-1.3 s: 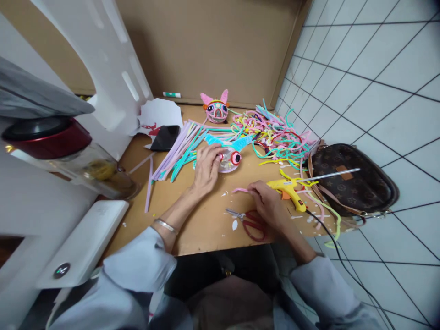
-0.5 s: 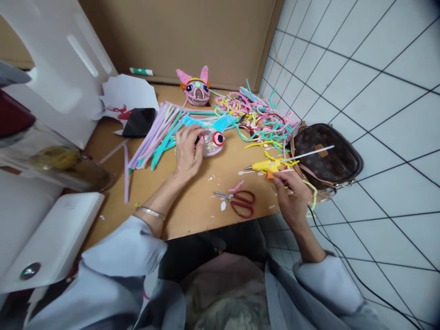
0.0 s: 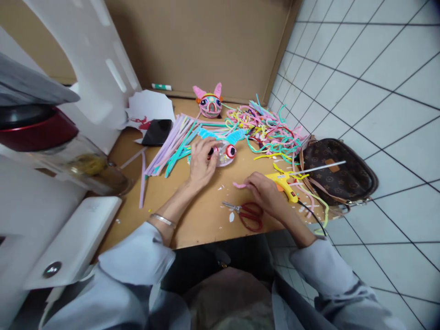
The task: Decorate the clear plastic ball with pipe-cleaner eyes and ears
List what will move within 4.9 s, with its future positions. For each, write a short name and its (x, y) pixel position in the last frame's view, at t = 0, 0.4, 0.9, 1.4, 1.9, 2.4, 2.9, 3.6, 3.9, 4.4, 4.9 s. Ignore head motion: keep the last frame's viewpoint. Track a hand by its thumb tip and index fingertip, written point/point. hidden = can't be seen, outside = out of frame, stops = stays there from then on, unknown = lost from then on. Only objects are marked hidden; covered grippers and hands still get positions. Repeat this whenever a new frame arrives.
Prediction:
clear plastic ball with eyes and blue ears: (223, 154) (220, 151) (224, 151) (221, 150) (221, 151) (223, 151) (224, 151) (225, 151) (226, 151) (225, 150) (213, 146)
short pink pipe-cleaner piece: (240, 185) (221, 146) (224, 150) (221, 152) (220, 148) (222, 150) (222, 150) (221, 149) (222, 149) (231, 151) (232, 149)
left hand: (218, 150)/(221, 145) (213, 152)/(216, 142) (218, 151)/(218, 150) (215, 151)/(215, 153) (215, 150)/(216, 156) (219, 153)/(219, 156) (218, 155)/(218, 158) (218, 154)/(216, 158) (217, 153)/(216, 157) (209, 148)/(212, 146) (170, 134)/(175, 132)
right hand: (248, 183)/(243, 189) (230, 152)/(227, 151) (227, 149)/(228, 153) (224, 158)/(222, 159) (223, 151)/(224, 155) (224, 155)/(225, 158) (226, 156)/(223, 158) (225, 156)/(222, 155) (227, 156)/(222, 156) (235, 157)/(232, 154) (237, 155)/(236, 154)

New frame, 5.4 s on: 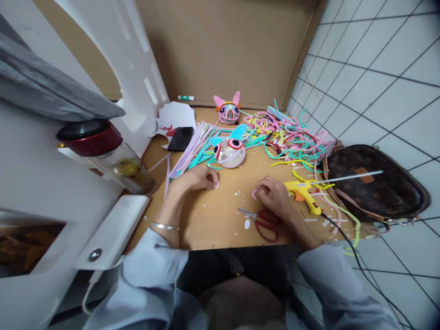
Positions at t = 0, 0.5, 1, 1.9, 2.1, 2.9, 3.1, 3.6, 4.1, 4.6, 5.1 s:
clear plastic ball with eyes and blue ears: (230, 153) (230, 153) (230, 153) (239, 153) (239, 155) (241, 157) (242, 157) (243, 157) (245, 155) stops
small lavender pipe-cleaner loop: (217, 184) (224, 165) (223, 156) (242, 154) (243, 158) (243, 161) stops
left hand: (216, 188)/(216, 186) (227, 163)/(223, 167) (226, 151)/(222, 156) (237, 157)/(239, 145) (239, 160)/(237, 145) (244, 161)/(239, 153) (243, 162)/(240, 154) (243, 160)/(242, 154) stops
right hand: (259, 190)/(256, 193) (250, 149)/(252, 156) (223, 154)/(222, 158) (246, 149)/(243, 151) (246, 152)/(243, 155) (246, 157)/(243, 159) (247, 156)/(244, 158) (246, 157)/(243, 160) (252, 153)/(248, 155) (243, 167)/(245, 172) (249, 163)/(248, 167)

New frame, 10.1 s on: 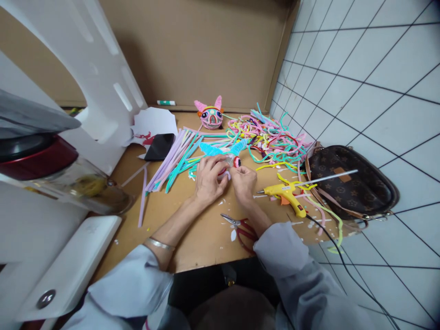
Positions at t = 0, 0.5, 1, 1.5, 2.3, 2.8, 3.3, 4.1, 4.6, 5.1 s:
clear plastic ball with eyes and blue ears: (228, 166) (227, 166) (227, 166) (224, 164) (225, 161) (221, 159) (223, 163) (225, 169) stops
small lavender pipe-cleaner loop: (228, 174) (227, 173) (227, 173) (225, 170) (223, 166) (218, 163) (218, 165) (219, 175) (221, 177) (221, 179)
left hand: (226, 174)/(229, 168) (226, 172)/(227, 167) (226, 173)/(227, 167) (223, 169)/(223, 163) (221, 166)/(218, 163) (217, 162)/(208, 155) (219, 165)/(205, 157) (220, 175)/(208, 167) (223, 176)/(220, 162) (223, 178)/(226, 163)
right hand: (231, 169)/(234, 177) (233, 169)/(232, 174) (233, 170)/(232, 174) (232, 173)/(232, 178) (249, 160)/(251, 163) (237, 148)/(233, 149) unknown

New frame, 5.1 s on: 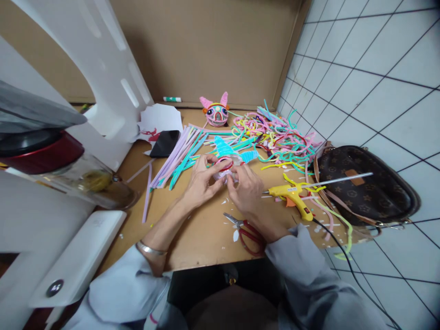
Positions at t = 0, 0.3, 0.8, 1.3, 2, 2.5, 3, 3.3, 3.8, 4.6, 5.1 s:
right hand: (230, 174)/(228, 173) (229, 174)/(224, 175) (237, 167)/(236, 171) (231, 167)/(228, 171) (229, 166)/(226, 171) (230, 167)/(226, 169) (247, 162)/(238, 162) (242, 167)/(251, 175) (231, 180)/(231, 181) (267, 161)/(266, 159) (230, 177)/(234, 181)

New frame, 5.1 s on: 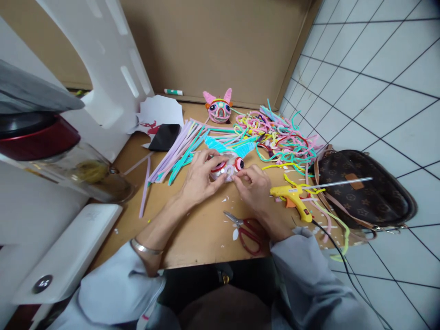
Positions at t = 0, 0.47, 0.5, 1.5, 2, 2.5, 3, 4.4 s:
left hand: (227, 173)/(229, 160) (227, 174)/(230, 161) (227, 174)/(230, 161) (228, 174)/(231, 162) (227, 174)/(230, 161) (229, 173)/(230, 160) (227, 173)/(228, 156) (224, 176)/(224, 170)
right hand: (232, 175)/(235, 179) (235, 174)/(234, 176) (235, 174)/(234, 176) (237, 173)/(236, 177) (238, 170)/(237, 176) (235, 169)/(235, 169) (234, 169)/(249, 145) (232, 175)/(242, 167)

